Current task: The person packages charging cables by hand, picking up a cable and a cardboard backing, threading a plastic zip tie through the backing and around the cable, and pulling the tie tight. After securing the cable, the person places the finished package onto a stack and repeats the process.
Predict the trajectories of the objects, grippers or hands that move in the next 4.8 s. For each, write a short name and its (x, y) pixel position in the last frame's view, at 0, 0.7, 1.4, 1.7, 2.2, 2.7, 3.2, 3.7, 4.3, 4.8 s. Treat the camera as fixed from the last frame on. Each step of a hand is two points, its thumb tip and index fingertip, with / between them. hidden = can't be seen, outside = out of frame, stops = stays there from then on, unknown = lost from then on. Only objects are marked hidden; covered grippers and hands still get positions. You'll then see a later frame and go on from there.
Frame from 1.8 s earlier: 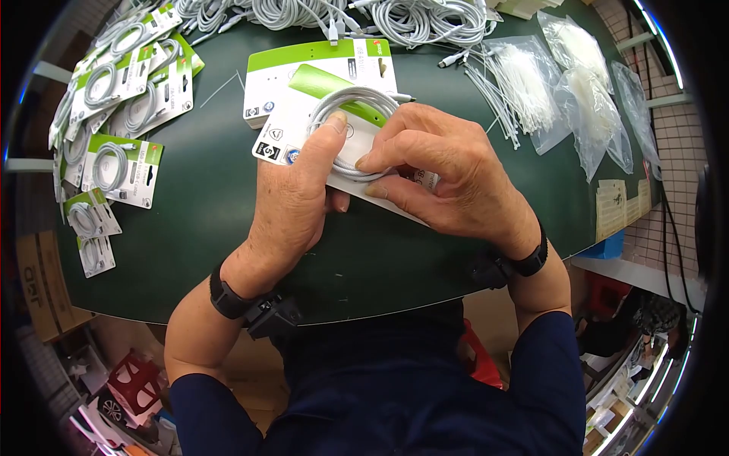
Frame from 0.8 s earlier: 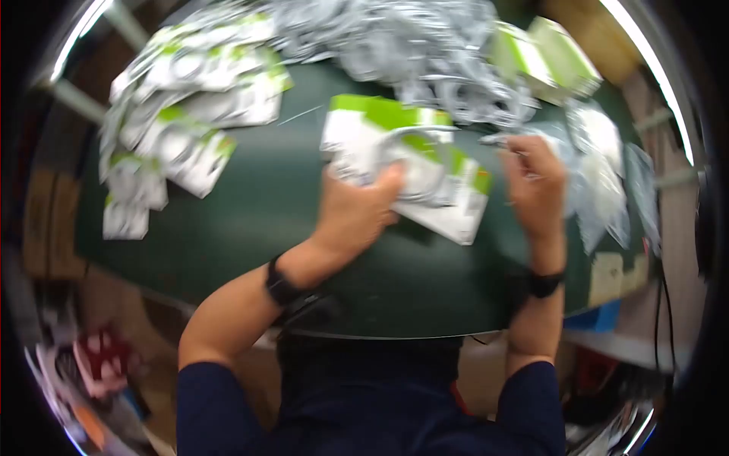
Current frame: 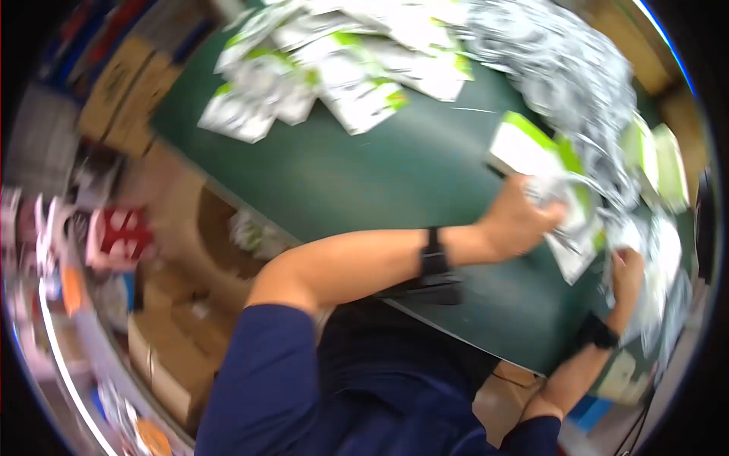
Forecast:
green and white backing card: (566, 219) (566, 224) (569, 321) (564, 329) (559, 342) (560, 340) (559, 339) (566, 309) (603, 213) (598, 206)
coiled white charging cable: (560, 203) (560, 224) (594, 331) (589, 345) hidden hidden hidden (588, 326) (597, 207) (593, 204)
white plastic zip tie: hidden hidden (590, 225) (615, 245) (595, 319) (596, 314) (582, 314) (590, 270) (581, 261) (572, 253)
left hand: (559, 209)/(562, 202) (558, 220)/(556, 197) (552, 311)/(576, 306) (544, 322)/(569, 320) (538, 333)/(565, 329) (538, 330)/(566, 329) (535, 330)/(569, 329) (555, 301)/(580, 290) (597, 201)/(591, 189) (593, 204)/(585, 191)
right hand: (616, 255)/(620, 254) (637, 244)/(637, 244) (593, 240)/(592, 241) (603, 258)/(606, 257) (574, 317)/(585, 311) (575, 305)/(586, 305) (563, 319)/(573, 313) (597, 273)/(610, 250) (582, 259)/(591, 257) (562, 271)/(572, 268)

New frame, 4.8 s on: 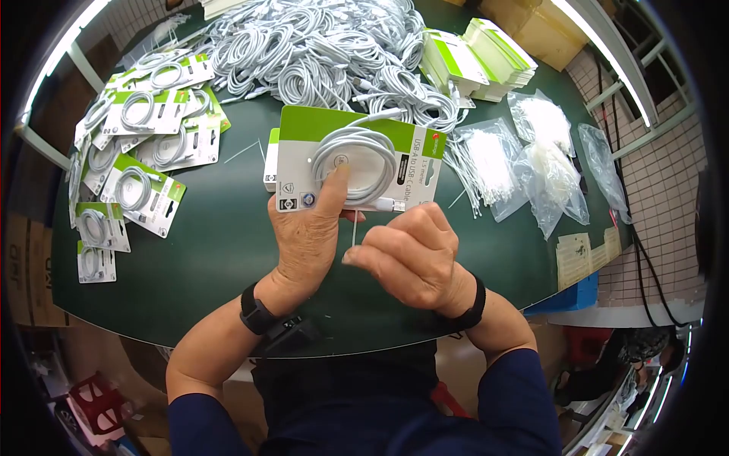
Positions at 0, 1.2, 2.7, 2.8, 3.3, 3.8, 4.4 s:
green and white backing card: (362, 162) (366, 172) stops
coiled white charging cable: (354, 165) (365, 175) stops
white plastic zip tie: (355, 230) (362, 258) (390, 171) (388, 173) (376, 215) (372, 227) (371, 227)
left hand: (347, 169)/(341, 159) (356, 181)/(343, 160) (365, 184)/(362, 171) (366, 186)/(364, 174) (362, 183)/(358, 172) (360, 182)/(355, 169) (359, 183)/(353, 169)
right hand: (363, 252)/(359, 247) (375, 240)/(371, 224) (386, 194)/(386, 185) (388, 197)/(383, 185) (390, 237)/(379, 223) (385, 227)/(376, 224) (383, 225)/(374, 223)

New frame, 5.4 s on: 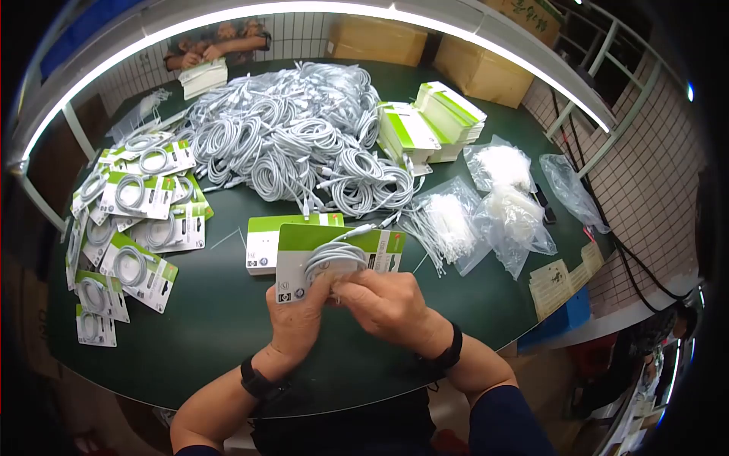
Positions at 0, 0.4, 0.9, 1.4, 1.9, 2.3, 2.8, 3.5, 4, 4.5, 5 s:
green and white backing card: (338, 260) (341, 262) (364, 281) (365, 285) (366, 283) (363, 285) (357, 293) (347, 252) (349, 285) (344, 292) (343, 288)
coiled white charging cable: (336, 262) (337, 262) (353, 288) (357, 292) (357, 285) (355, 285) (348, 306) (339, 259) (338, 294) stops
white plastic zip tie: (337, 300) (337, 300) (346, 310) (350, 316) (347, 311) hidden hidden hidden hidden hidden hidden
left hand: (329, 274)/(328, 264) (329, 275)/(329, 265) (346, 287)/(345, 269) (352, 290)/(348, 270) (352, 291)/(343, 266) (354, 300)/(346, 270) (350, 300)/(343, 277) (326, 268)/(291, 231) (319, 292)/(332, 254) (322, 290)/(330, 276) (318, 286)/(332, 274)
right hand: (348, 295)/(341, 290) (348, 294)/(342, 287) (380, 259)/(368, 251) (391, 281)/(360, 271) (378, 294)/(353, 281) (356, 301)/(347, 283) (366, 268)/(374, 274) (380, 252)/(382, 238) (372, 274)/(369, 260) (358, 280)/(361, 271) (360, 280)/(366, 273)

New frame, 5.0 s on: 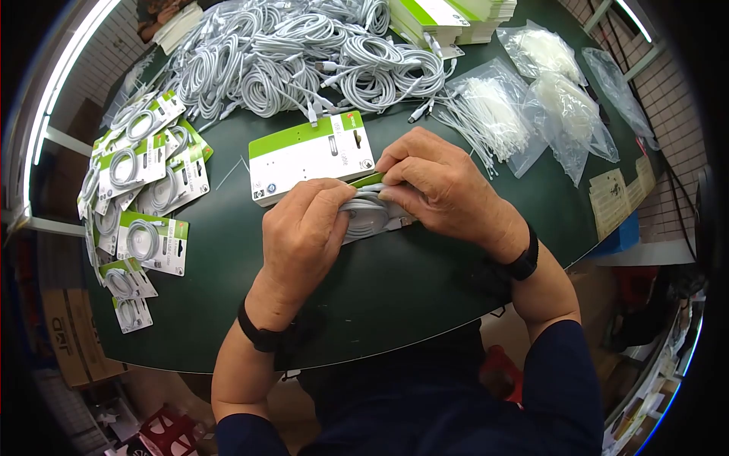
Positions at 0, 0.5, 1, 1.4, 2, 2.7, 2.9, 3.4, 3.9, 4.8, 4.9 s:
green and white backing card: (367, 207) (366, 209) (384, 204) (383, 205) (397, 210) (411, 223) (422, 233) stops
coiled white charging cable: (364, 214) (365, 216) (371, 215) (370, 215) (381, 221) (397, 234) (403, 240) stops
white plastic zip tie: hidden hidden hidden hidden (388, 181) (399, 194) (402, 201) (400, 203) (405, 203) (406, 212) (406, 212)
white plastic zip tie: hidden hidden hidden hidden hidden (452, 113) (432, 152) (398, 148) (405, 154) (388, 171) (388, 172)
left hand: (335, 209)/(348, 191) (334, 209)/(349, 194) (340, 207)/(353, 196) (340, 210)/(352, 198) (346, 217)/(365, 204) (361, 227)/(378, 213) (368, 235)/(383, 225) (368, 235)/(385, 225) (366, 235)/(391, 226) (373, 233)/(391, 224) (373, 233)/(391, 224)
right hand: (389, 194)/(394, 184) (389, 199)/(393, 190) (467, 128)/(473, 122) (468, 129)/(472, 129) (470, 133)/(474, 134) (447, 120)/(452, 124) (425, 131)/(429, 139) (401, 157)/(404, 168) (402, 150)/(402, 157) (386, 182)/(391, 184) (386, 184)/(391, 185)

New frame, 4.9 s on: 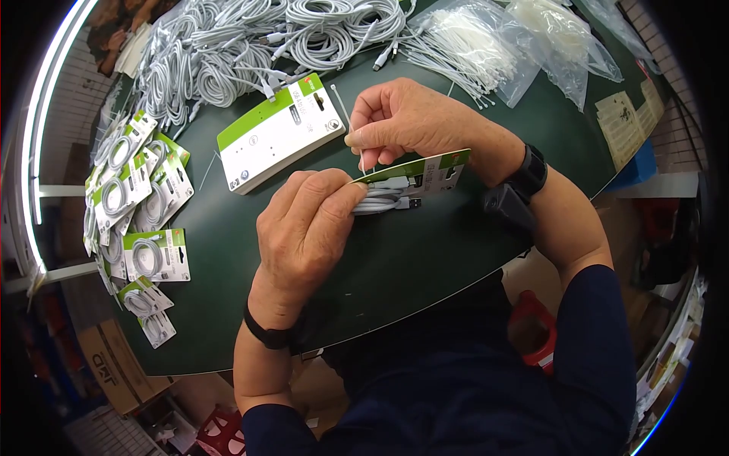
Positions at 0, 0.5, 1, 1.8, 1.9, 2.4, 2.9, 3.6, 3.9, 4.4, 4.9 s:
green and white backing card: (396, 185) (398, 185) (396, 184) (395, 187) (396, 190) (378, 217) (369, 217) (373, 219) (376, 219) (376, 220) (362, 216)
coiled white charging cable: (380, 197) (382, 197) (383, 198) (383, 200) (383, 204) (367, 225) (362, 220) (369, 220) (371, 220) (372, 221) (357, 220)
white plastic zip tie: (350, 129) (356, 153) (369, 172) (386, 212) (392, 211) (343, 154) (323, 161) (335, 164) (334, 163) (328, 164) (356, 195)
left hand: (344, 199)/(356, 185) (344, 199)/(356, 185) (348, 207)/(356, 192) (351, 204)/(353, 200) (354, 208)/(356, 202) (341, 219)/(344, 201) (337, 205)/(338, 191) (343, 206)/(343, 193) (343, 208)/(345, 194) (347, 208)/(349, 194) (337, 203)/(341, 179)
right hand: (350, 142)/(357, 141) (351, 155)/(360, 152) (352, 146)/(354, 165) (359, 171)/(359, 172) (360, 177)/(358, 176) (371, 133)/(365, 130) (339, 177)/(334, 166) (333, 157)/(337, 153) (328, 156)/(335, 153) (326, 161)/(330, 157) (354, 198)/(327, 191)

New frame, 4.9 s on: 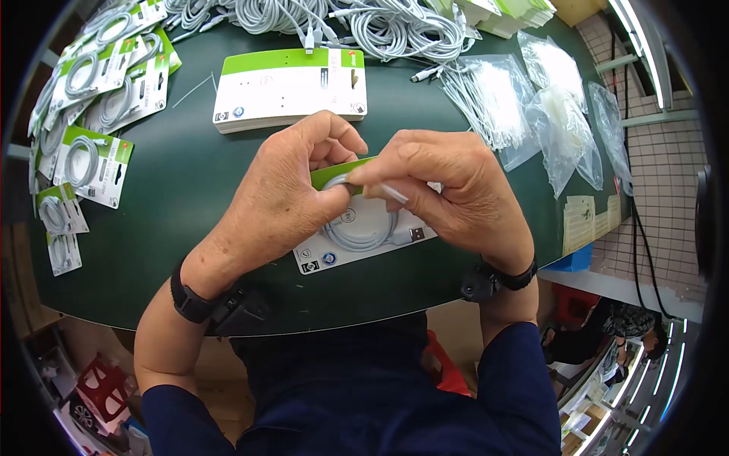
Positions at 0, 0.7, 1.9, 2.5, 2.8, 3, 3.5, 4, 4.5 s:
green and white backing card: (367, 212) (359, 198) (351, 196) (355, 201) (360, 211) (360, 205) (387, 214) (411, 224) (411, 204)
coiled white charging cable: (360, 213) (351, 199) (343, 198) (345, 202) (352, 213) (355, 208) (358, 218) (386, 242) (392, 220)
white plastic zip tie: (387, 189) (370, 171) (364, 173) (354, 172) (356, 181) (372, 171) (374, 166) (376, 162) (379, 157)
left hand: (345, 187)/(360, 165) (328, 178)/(352, 160) (319, 175)/(345, 155) (328, 178)/(351, 159) (340, 182)/(358, 166) (337, 183)/(360, 165) (336, 202)/(372, 184) (367, 225)/(391, 222) (370, 229)/(399, 199)
right hand: (380, 191)/(360, 172) (382, 187)/(376, 185) (377, 186)/(381, 201) (375, 194)/(370, 195) (371, 197)/(369, 200) (434, 133)/(437, 132) (390, 160)/(384, 173) (380, 156)/(387, 166) (378, 134)/(385, 146)

